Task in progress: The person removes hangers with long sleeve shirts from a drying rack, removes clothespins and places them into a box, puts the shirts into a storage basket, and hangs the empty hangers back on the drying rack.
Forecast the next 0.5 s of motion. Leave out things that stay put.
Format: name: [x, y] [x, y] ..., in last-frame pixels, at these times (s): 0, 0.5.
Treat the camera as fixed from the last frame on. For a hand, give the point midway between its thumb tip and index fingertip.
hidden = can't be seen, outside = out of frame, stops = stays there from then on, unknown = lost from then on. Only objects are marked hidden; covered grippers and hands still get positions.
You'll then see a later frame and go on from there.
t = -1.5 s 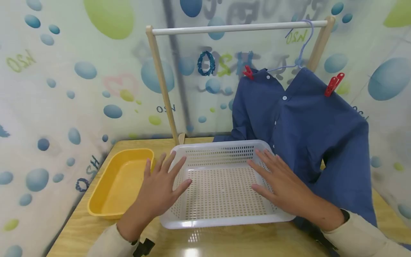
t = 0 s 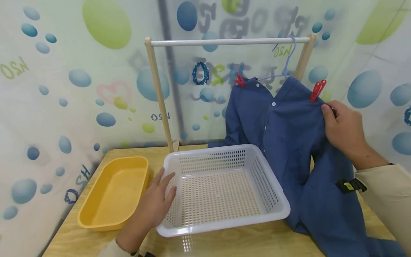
blue long sleeve shirt: [292, 141] [298, 129]
light blue wire hanger: [284, 74] [298, 55]
red clothespin: [240, 81] [246, 61]
red clothespin: [317, 91] [337, 78]
right hand: [320, 106] [338, 93]

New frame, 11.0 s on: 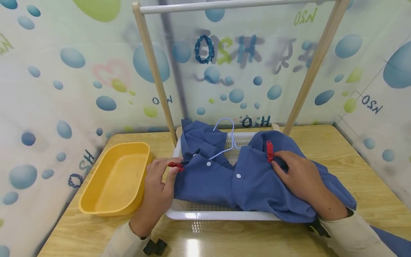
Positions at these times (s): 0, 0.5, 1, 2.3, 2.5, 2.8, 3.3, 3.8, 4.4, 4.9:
red clothespin: [176, 166] [172, 162] [173, 164] [130, 169] [127, 171] [128, 180] [131, 188] [131, 190] [128, 193] [128, 193]
left hand: [177, 163] [174, 162] [177, 163] [135, 169] [129, 176] [126, 186] [126, 193] [126, 191] [156, 164] [214, 155]

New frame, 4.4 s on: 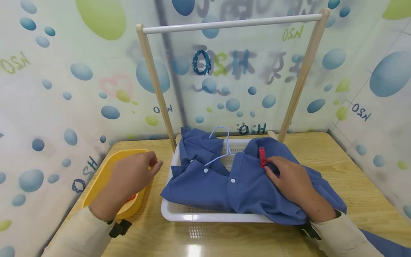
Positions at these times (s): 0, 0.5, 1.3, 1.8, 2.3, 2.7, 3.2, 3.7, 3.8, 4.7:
light blue wire hanger: [228, 153] [227, 153] [222, 135] [222, 138] [223, 141] stops
left hand: [155, 168] [209, 159] [249, 150] [253, 154] stops

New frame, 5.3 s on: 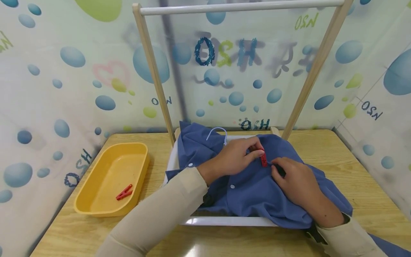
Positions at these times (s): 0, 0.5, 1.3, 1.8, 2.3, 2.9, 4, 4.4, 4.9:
light blue wire hanger: [225, 141] [225, 141] [213, 130] [226, 143] [228, 154] hidden [227, 154] stops
red clothespin: [263, 158] [263, 155] [256, 136] [233, 133] [190, 133] [120, 162] [116, 185] [114, 191] [114, 191]
left hand: [260, 153] [259, 149] [255, 139] [234, 135] [191, 136] [123, 164] [117, 189] [116, 181] [140, 162]

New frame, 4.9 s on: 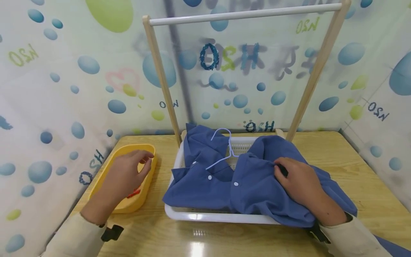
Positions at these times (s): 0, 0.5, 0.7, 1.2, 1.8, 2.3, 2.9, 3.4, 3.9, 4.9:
light blue wire hanger: [231, 154] [231, 154] [231, 154] [231, 155] [232, 153] [234, 152] [236, 151] [239, 149] [248, 145] [251, 146]
left hand: [148, 161] [186, 163] [191, 165] [197, 171] [198, 174] [195, 174] [190, 175] [187, 175] [189, 177] [189, 180]
right hand: [271, 167] [271, 167] [271, 166] [271, 166] [269, 167] [272, 168] [276, 170] [280, 167] [286, 159] [289, 160]

